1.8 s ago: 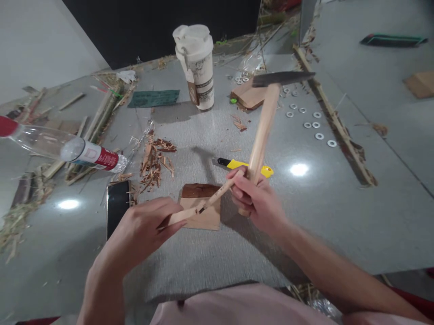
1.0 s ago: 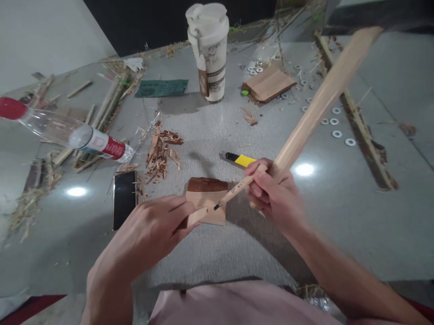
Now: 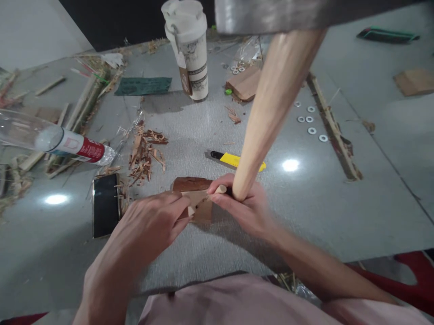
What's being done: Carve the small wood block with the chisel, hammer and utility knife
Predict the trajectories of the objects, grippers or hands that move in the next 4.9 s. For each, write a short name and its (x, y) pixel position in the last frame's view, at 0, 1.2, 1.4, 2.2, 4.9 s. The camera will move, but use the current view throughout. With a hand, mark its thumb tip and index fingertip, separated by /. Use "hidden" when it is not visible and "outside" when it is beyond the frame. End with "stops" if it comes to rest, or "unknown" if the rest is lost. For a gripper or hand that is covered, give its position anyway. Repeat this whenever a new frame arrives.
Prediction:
wooden-handled hammer: (278, 81) (197, 122) (236, 106) (192, 132) hidden
wooden-handled carving chisel: (212, 195) (205, 200) (211, 196) (211, 197) (202, 199)
left hand: (186, 213)/(184, 213) (184, 211)/(195, 204) (189, 209)/(194, 203) (192, 207)/(196, 203) (193, 209)/(192, 214)
right hand: (209, 194)/(210, 199) (205, 198)/(205, 201) (215, 188)/(214, 191) (209, 201)/(207, 203) unknown

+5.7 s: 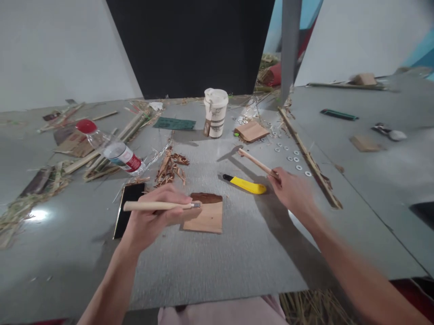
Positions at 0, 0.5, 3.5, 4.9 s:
wooden-handled hammer: (259, 163) (250, 163) (292, 162) (261, 171)
wooden-handled carving chisel: (161, 206) (160, 206) (199, 191) (184, 201)
small light wood block: (178, 213) (187, 205) hidden (200, 203)
left hand: (184, 205)/(190, 204) (180, 212)/(188, 205) (198, 194)/(193, 208) (174, 201)/(173, 190)
right hand: (269, 178)/(272, 179) (262, 173)/(263, 171) (301, 197)/(309, 214) (217, 209)/(216, 210)

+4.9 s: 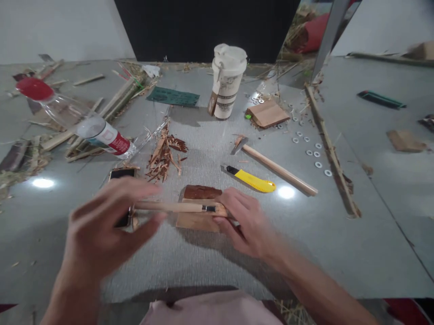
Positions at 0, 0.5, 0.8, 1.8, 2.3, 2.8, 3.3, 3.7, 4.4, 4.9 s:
wooden-handled carving chisel: (174, 208) (180, 233) (180, 225) (176, 234) (185, 220) (187, 232) (186, 229) (185, 231) (188, 233) (198, 215)
small light wood block: (197, 206) (200, 226) (200, 221) (194, 229) (200, 219) (201, 221) (202, 222) (201, 218) (200, 217) (207, 218)
left hand: (161, 206)/(160, 192) (198, 237)/(180, 228) (202, 228)/(184, 211) (190, 222)/(180, 216) (173, 221)/(173, 215) (147, 239)/(174, 247) (180, 235)/(172, 240) (181, 236)/(189, 227) (181, 236)/(186, 238) (182, 224)/(195, 218)
right hand: (216, 217)/(215, 218) (210, 235)/(205, 228) (206, 229)/(203, 223) (204, 238)/(197, 227) (210, 230)/(205, 222) (207, 231)/(201, 223) (207, 230)/(200, 223) (211, 228)/(203, 218) (210, 226)/(203, 217) (215, 218)/(210, 212)

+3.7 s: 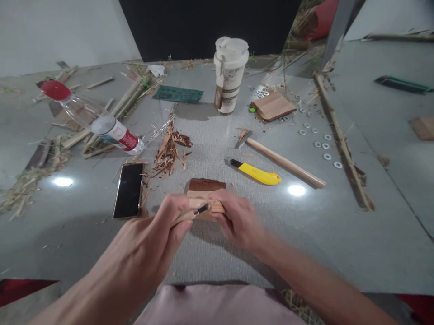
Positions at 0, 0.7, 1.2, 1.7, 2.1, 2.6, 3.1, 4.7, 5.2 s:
wooden-handled carving chisel: (188, 216) (192, 218) (200, 201) (199, 198) (201, 198) (172, 175) (195, 211) (175, 212) (187, 216)
small light wood block: (203, 206) (202, 205) (210, 207) (211, 203) (213, 203) (205, 226) (211, 227) (204, 230) (206, 210)
left hand: (185, 220)/(192, 212) (185, 220)/(189, 222) (185, 209)/(198, 204) (194, 198)/(200, 206) (196, 193)/(205, 198) (178, 176)/(186, 170) (192, 213)/(208, 209) (172, 211)/(186, 201) unknown
right hand: (213, 215)/(206, 206) (212, 213)/(206, 206) (216, 206)/(212, 201) (218, 204)/(213, 199) (218, 204)/(214, 199) (228, 229)/(216, 222) (220, 229)/(208, 225) (220, 212)/(211, 217) (221, 217)/(210, 210)

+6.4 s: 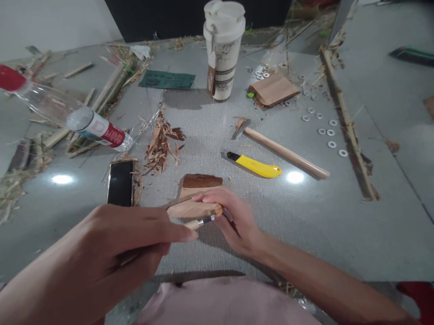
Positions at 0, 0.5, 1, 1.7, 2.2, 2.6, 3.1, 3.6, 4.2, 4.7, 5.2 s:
wooden-handled carving chisel: (189, 227) (174, 219) (152, 209) (175, 197) (183, 199) (189, 200) (187, 207) (197, 173) (253, 163) (237, 180) (240, 181)
small light wood block: (195, 210) (200, 201) (194, 201) (193, 211) (197, 212) (199, 209) (200, 213) (187, 197) (189, 204) (192, 203) (195, 200)
flat wood slab with dark bark edge: (201, 189) (201, 189) (199, 190) (201, 199) stops
right hand: (213, 215)/(200, 205) (219, 206)/(211, 197) (204, 209)/(203, 208) (205, 214)/(206, 210) (209, 210)/(207, 207) (214, 214)/(227, 188) (219, 203)/(204, 199) (221, 185)/(210, 182) (231, 180)/(233, 176) (224, 186)/(222, 189) (231, 183)/(230, 183)

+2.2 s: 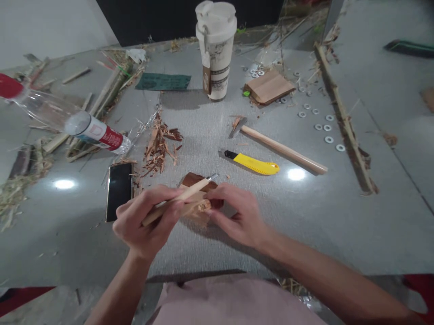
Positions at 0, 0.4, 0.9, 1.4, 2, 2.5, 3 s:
wooden-handled carving chisel: (180, 199) (186, 199) (184, 207) (194, 173) (249, 161) (233, 178) (237, 179)
small light wood block: (194, 211) (197, 209) (197, 212) (184, 196) (187, 204) (190, 203) (193, 200)
left hand: (178, 197)/(179, 197) (186, 199)/(187, 201) (188, 204)/(187, 205) (196, 201)/(168, 177) (195, 207)/(176, 197) (188, 204)/(182, 209) (185, 202)/(181, 208)
right hand: (206, 209)/(204, 206) (211, 213)/(222, 187) (216, 202)/(200, 198) (219, 184)/(207, 182) (228, 179)/(230, 175) (221, 185)/(219, 188) (228, 181)/(226, 181)

